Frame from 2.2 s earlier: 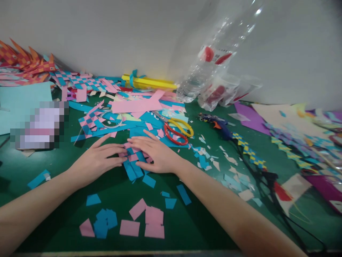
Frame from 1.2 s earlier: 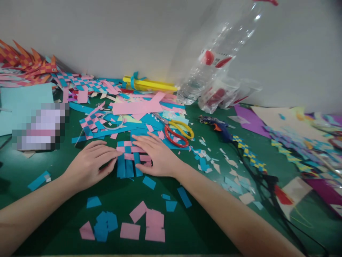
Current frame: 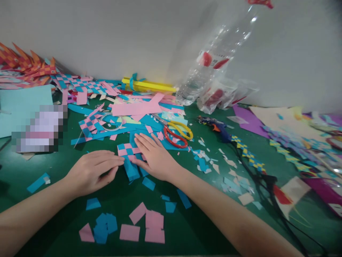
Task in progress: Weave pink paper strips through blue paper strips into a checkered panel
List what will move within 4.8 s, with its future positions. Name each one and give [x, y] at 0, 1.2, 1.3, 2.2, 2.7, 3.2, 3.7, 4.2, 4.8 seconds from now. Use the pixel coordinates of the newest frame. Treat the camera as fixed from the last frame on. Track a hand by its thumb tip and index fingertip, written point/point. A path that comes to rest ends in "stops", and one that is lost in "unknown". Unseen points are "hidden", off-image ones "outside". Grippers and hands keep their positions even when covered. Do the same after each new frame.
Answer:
pink and blue woven paper panel: [131, 156] [135, 156] [135, 156] [138, 156] [127, 134] [130, 138] [130, 140] [128, 143] [129, 147]
left hand: [115, 166]/[123, 165] [119, 157]/[126, 155] [120, 156]/[125, 155] [132, 155]/[139, 154] [125, 136]/[124, 138] [131, 145]/[129, 144] [123, 136]/[119, 135] [121, 134]/[117, 136] [125, 136]/[122, 136]
right hand: [131, 162]/[132, 140] [142, 154]/[136, 158] [143, 153]/[136, 158] [157, 142]/[146, 147] [147, 144]/[145, 131] [136, 148]/[140, 152] [137, 148]/[138, 150] [133, 154]/[135, 152] [140, 147]/[141, 152]

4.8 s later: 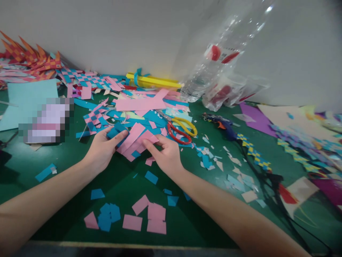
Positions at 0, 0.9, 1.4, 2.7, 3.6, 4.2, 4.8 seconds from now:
pink and blue woven paper panel: [133, 141] [133, 148] [139, 138] [132, 145] [126, 154] [129, 154] [128, 157]
left hand: [130, 129]/[126, 130] [135, 138]/[132, 131] [130, 132]/[125, 122] [123, 144]/[122, 146] [118, 161]/[124, 153] [122, 157]/[124, 147] [115, 151]/[121, 142]
right hand: [144, 141]/[144, 146] [139, 145]/[141, 139] [153, 133]/[150, 132] [143, 143]/[145, 140] [130, 167]/[125, 161] [131, 163]/[127, 147] [128, 175]/[121, 150]

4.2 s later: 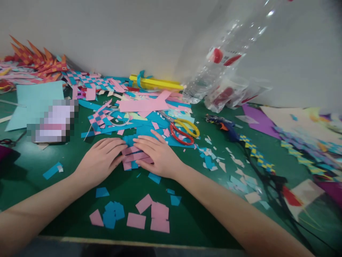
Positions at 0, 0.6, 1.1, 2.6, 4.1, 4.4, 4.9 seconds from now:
left hand: [126, 156]/[128, 147] [120, 151]/[125, 142] [119, 154]/[128, 143] [128, 173]/[125, 151] [128, 169]/[129, 144] [128, 169]/[129, 145] [123, 159]/[127, 150]
right hand: [135, 163]/[131, 147] [132, 174]/[125, 150] [132, 177]/[126, 151] [133, 172]/[128, 152] [131, 168]/[128, 146] [133, 168]/[128, 147] [149, 147]/[142, 149]

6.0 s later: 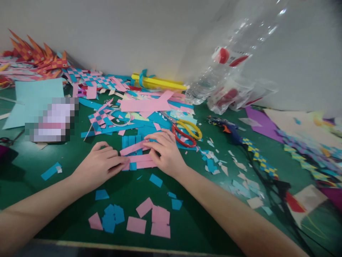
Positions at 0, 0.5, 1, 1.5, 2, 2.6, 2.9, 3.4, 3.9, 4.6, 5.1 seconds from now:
left hand: [125, 163]/[127, 163] [126, 165]/[129, 161] [128, 169]/[133, 151] [128, 171]/[133, 151] [126, 168]/[138, 155] [124, 160]/[135, 151] [121, 160]/[137, 155] [123, 161]/[132, 154] [124, 161]/[129, 151] [126, 161]/[131, 145] [125, 163]/[133, 158]
right hand: [152, 146]/[142, 147] [154, 145]/[144, 142] [149, 154]/[147, 165] [150, 149]/[143, 154] [149, 148]/[141, 151] [148, 148]/[140, 151] [148, 148]/[140, 150] [147, 158]/[143, 164] [139, 157]/[134, 154] [146, 153]/[137, 154] [144, 157]/[135, 158]

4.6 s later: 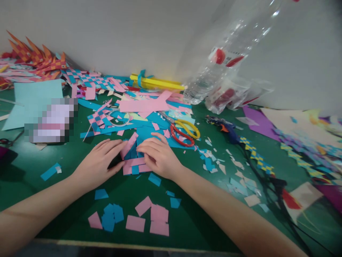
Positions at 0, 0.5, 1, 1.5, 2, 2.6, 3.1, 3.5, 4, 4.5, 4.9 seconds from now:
left hand: [125, 161]/[130, 145] [124, 162]/[132, 158] [117, 156]/[122, 154] [113, 164]/[118, 164] [114, 164]/[123, 159] [127, 166]/[129, 159] [131, 164]/[131, 157] [130, 164]/[132, 161] [130, 162]/[131, 162] [131, 165]/[132, 155] [130, 164]/[133, 152]
right hand: [145, 152]/[136, 154] [143, 157]/[134, 158] [141, 157]/[135, 159] [142, 157]/[135, 159] [151, 149]/[144, 151] [140, 158]/[139, 160] [152, 148]/[142, 139] [151, 149]/[144, 151] [154, 151]/[141, 151] [151, 160]/[138, 154] [146, 168]/[130, 160]

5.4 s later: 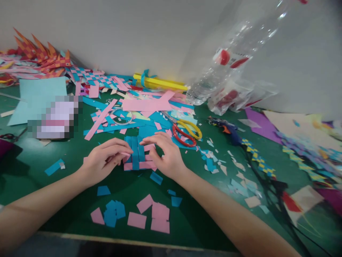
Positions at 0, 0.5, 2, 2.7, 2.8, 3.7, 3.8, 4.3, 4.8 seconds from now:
pink and blue woven paper panel: [136, 155] [133, 155] [131, 155] [129, 155] [129, 155] [128, 152] [128, 152] [130, 156] [132, 157]
left hand: [123, 152]/[132, 156] [124, 151]/[131, 155] [121, 149]/[125, 139] [120, 148]/[122, 138] [121, 148]/[122, 139] [121, 152]/[126, 147] [122, 153]/[127, 148] [123, 156]/[128, 152] [124, 156]/[129, 154]
right hand: [151, 147]/[141, 145] [138, 143]/[128, 136] [136, 148]/[134, 149] [134, 149]/[127, 152] [134, 152]/[126, 152] [128, 175]/[121, 175] [130, 171]/[122, 174] [132, 160]/[122, 161] [135, 162]/[123, 160]

